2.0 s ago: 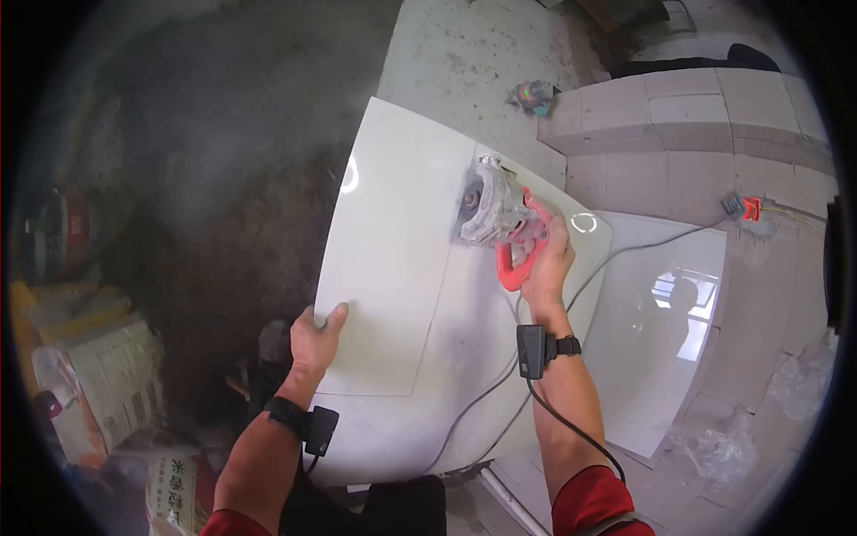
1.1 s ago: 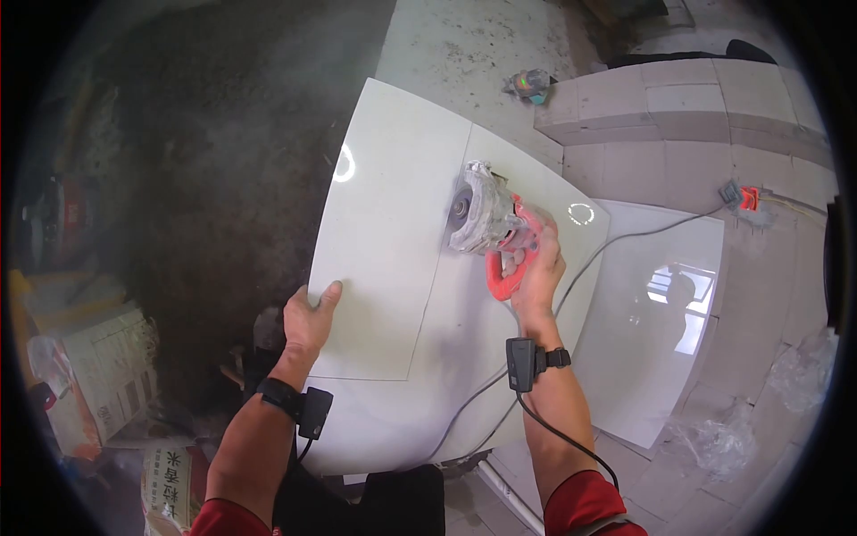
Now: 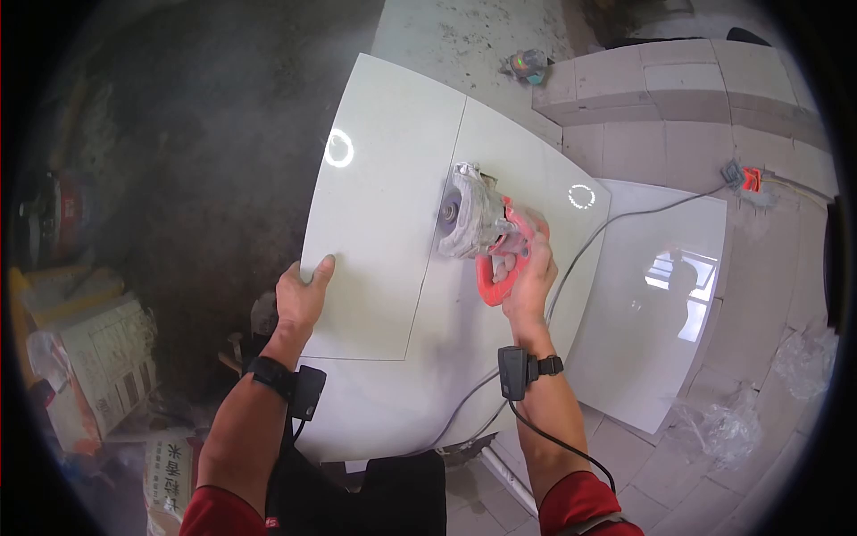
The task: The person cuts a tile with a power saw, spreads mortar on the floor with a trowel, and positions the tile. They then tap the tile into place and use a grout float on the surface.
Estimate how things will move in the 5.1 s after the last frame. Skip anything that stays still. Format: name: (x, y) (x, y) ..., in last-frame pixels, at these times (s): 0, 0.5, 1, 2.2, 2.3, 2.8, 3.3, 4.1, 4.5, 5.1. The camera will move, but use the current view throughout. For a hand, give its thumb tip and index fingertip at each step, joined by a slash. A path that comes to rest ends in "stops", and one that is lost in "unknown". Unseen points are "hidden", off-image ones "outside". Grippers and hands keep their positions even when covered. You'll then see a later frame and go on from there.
power saw with red handle: (481, 224) (482, 221) (483, 219) (493, 216) (496, 215) (498, 212) (505, 209) stops
narrow rectangular white tile piece: (379, 209) (383, 195) (387, 182) (395, 140) (395, 141) (400, 129) (404, 117) (411, 103) (415, 99) (365, 94)
right hand: (540, 233)/(518, 224) (536, 236)/(518, 223) (539, 235)/(516, 225) (542, 233)/(519, 218) (542, 230)/(521, 214) (542, 230)/(524, 213) (547, 228)/(525, 211) (545, 224)/(532, 205) (541, 229)/(529, 215) (541, 230)/(514, 232)

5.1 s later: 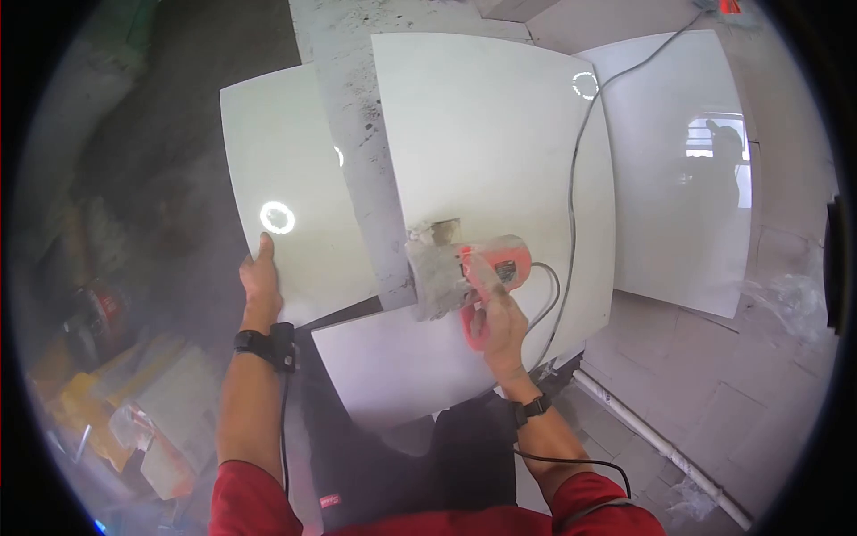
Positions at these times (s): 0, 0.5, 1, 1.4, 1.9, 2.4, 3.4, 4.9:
power saw with red handle: (458, 273) (458, 286) (472, 326) (483, 411) outside outside (465, 466) outside
narrow rectangular white tile piece: (292, 198) (172, 295) (151, 397) (161, 366) (138, 306) (149, 327) (172, 344) (151, 352)
left hand: (266, 235)/(271, 247) (150, 325)/(137, 340) (135, 416)/(126, 425) (142, 382)/(131, 387) (115, 314)/(100, 309) (123, 335)/(110, 332) (164, 367)/(155, 371) (121, 357)/(123, 363)
right hand: (494, 291)/(475, 290) (512, 305)/(486, 280) (531, 328)/(510, 301) (547, 431)/(529, 410) outside outside (537, 500)/(510, 486) outside

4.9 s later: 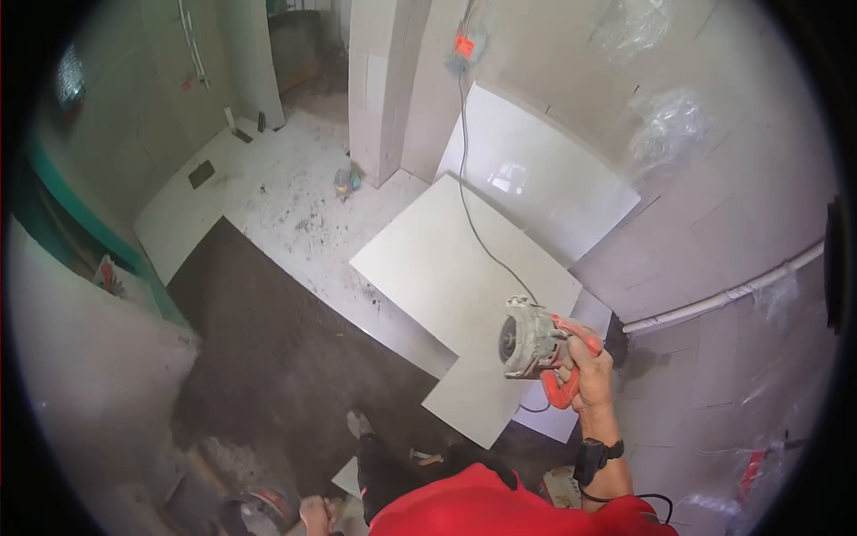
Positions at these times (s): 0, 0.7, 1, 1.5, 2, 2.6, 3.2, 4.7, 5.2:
power saw with red handle: (541, 348) (482, 214) (464, 186) (376, 147) (334, 128) (350, 139) (351, 173) hidden (401, 242)
grey power cord: (478, 239) (449, 383) (318, 346) (207, 301) (271, 248) (318, 242) (357, 249) (360, 261) (360, 261)
left hand: (322, 500)/(326, 503) (455, 406)/(455, 410) (282, 331)/(268, 328) (146, 233)/(147, 242) (222, 189)/(233, 193) (321, 205)/(320, 214) (339, 233)/(337, 231) unknown
right hand: (573, 339)/(566, 327) (558, 222)/(535, 210) (512, 177)/(499, 175) (423, 140)/(410, 141) (364, 117)/(357, 121) (369, 133)/(366, 135) (368, 164)/(366, 166) unknown

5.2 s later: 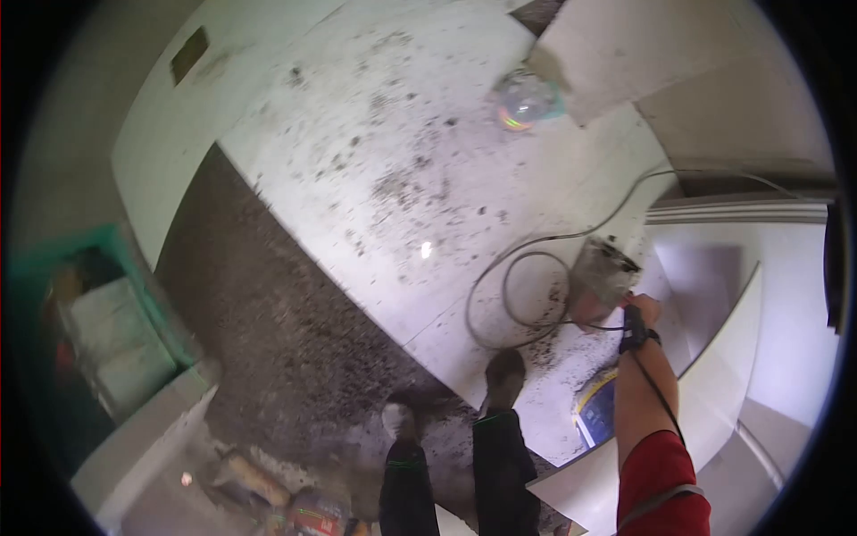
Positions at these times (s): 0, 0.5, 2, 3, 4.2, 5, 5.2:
wooden-handled mortar trowel: hidden hidden hidden (515, 527) hidden (421, 500) (313, 498)
small hammer: hidden hidden hidden hidden (544, 467) (474, 498) (474, 498)

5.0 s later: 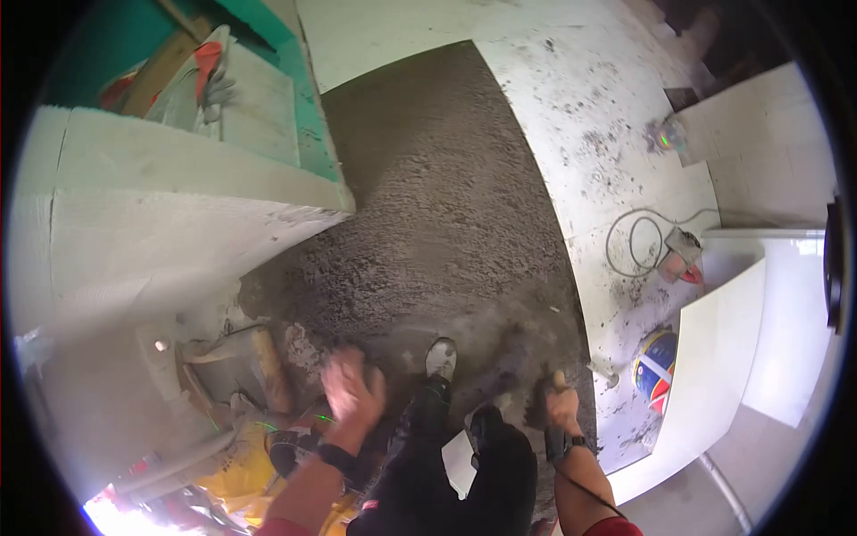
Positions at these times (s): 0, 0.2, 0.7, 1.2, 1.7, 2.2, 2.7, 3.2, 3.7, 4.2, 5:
wooden-handled mortar trowel: (553, 368) (496, 315) (374, 221) (360, 221) (348, 241) (347, 232) (361, 218) (359, 230) (353, 244) (372, 212) (344, 234)
left hand: (372, 375)/(354, 354) (211, 261)/(166, 242) (153, 173)/(128, 162) (167, 181)/(145, 169) (166, 188)/(145, 172) (169, 184)/(147, 167) (166, 177)/(138, 163) (135, 189)/(117, 175) (158, 166)/(127, 157) (158, 158)/(136, 153) (174, 167)/(143, 159)
right hand: (550, 392)/(555, 395) (513, 335)/(511, 337) (399, 228)/(392, 246) (380, 227)/(376, 244) (372, 242)/(368, 254) (365, 237)/(365, 246) (379, 225)/(376, 242) (371, 248)/(372, 258) (370, 255)/(369, 267) (379, 229)/(374, 241) (362, 239)/(357, 249)

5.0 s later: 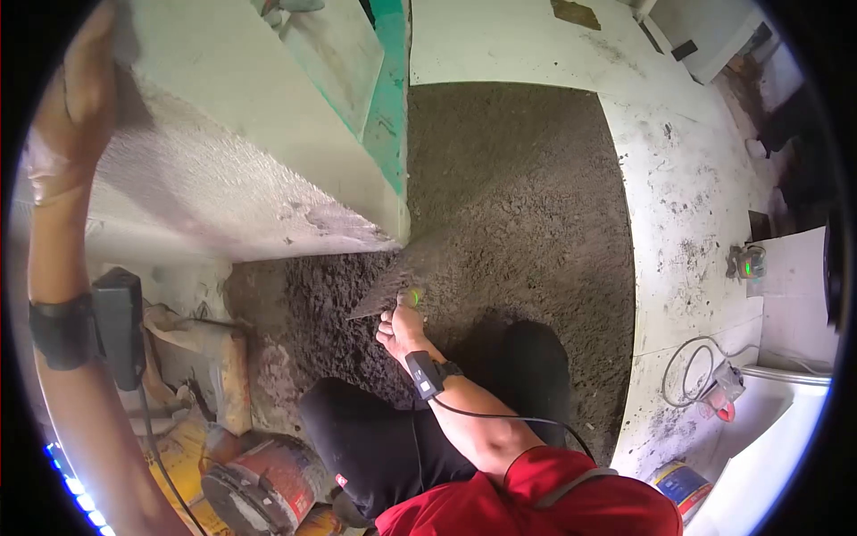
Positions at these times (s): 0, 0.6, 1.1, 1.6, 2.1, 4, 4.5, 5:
wooden-handled mortar trowel: (399, 279) (411, 275) (410, 276) (391, 287) (409, 283) outside stops
right hand: (414, 289)/(402, 300) (410, 288)/(402, 304) (415, 287)/(403, 303) (400, 293)/(392, 313) (431, 285)/(420, 311) unknown

